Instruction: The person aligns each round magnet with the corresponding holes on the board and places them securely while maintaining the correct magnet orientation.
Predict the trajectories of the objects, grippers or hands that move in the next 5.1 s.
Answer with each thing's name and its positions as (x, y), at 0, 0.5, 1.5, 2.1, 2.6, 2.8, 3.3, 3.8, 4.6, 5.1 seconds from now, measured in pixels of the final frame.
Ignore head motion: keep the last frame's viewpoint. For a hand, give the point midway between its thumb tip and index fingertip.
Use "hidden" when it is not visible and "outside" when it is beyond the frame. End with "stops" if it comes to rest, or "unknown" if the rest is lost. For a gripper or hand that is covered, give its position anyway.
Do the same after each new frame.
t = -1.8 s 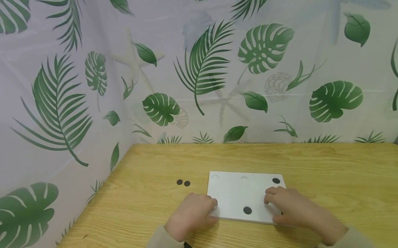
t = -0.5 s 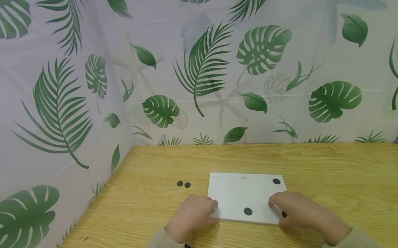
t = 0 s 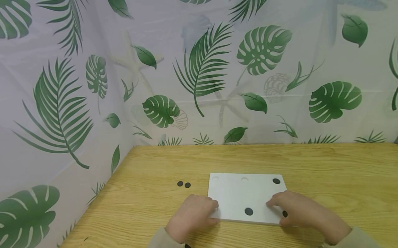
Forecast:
left hand: (220, 210) (220, 210) (216, 204) (213, 196) (211, 192) (211, 191) (207, 196) (205, 200) (202, 203) (203, 204)

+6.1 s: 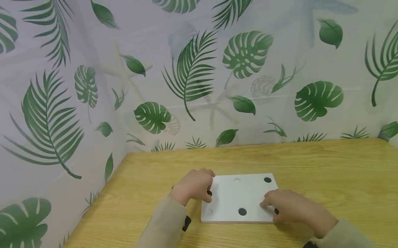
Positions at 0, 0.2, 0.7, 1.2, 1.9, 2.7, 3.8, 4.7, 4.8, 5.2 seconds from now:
round black magnet: (210, 193) (214, 183) (227, 175) (238, 177) (240, 181) stops
round black magnet: (181, 189) (181, 189) (181, 189) (181, 189) (181, 189) (181, 189) hidden (183, 190) (184, 191) (193, 197)
left hand: (212, 189) (217, 181) (230, 172) (240, 173) (241, 175) (236, 175) (194, 183) (189, 185) (189, 187) (198, 192)

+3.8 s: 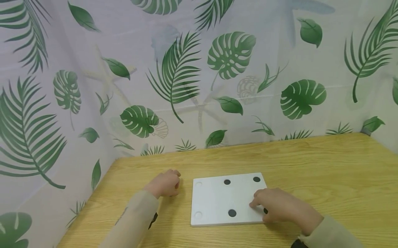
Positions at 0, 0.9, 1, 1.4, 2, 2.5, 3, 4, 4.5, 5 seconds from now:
round black magnet: hidden (173, 193) (174, 194) (183, 200) (197, 213) stops
left hand: (183, 185) (179, 188) (179, 190) (187, 194) (201, 207) (202, 207) (202, 207) (200, 203) (189, 191) (175, 187)

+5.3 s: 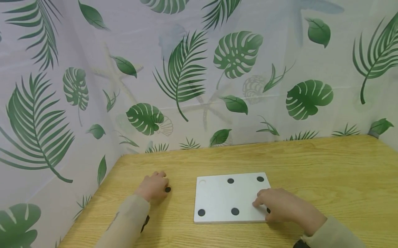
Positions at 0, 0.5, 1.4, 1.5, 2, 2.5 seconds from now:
round black magnet: (168, 189) (170, 190) (185, 184) (188, 183) (201, 181) (202, 181)
left hand: (176, 185) (177, 184) (188, 181) (192, 180) (204, 178) (208, 176)

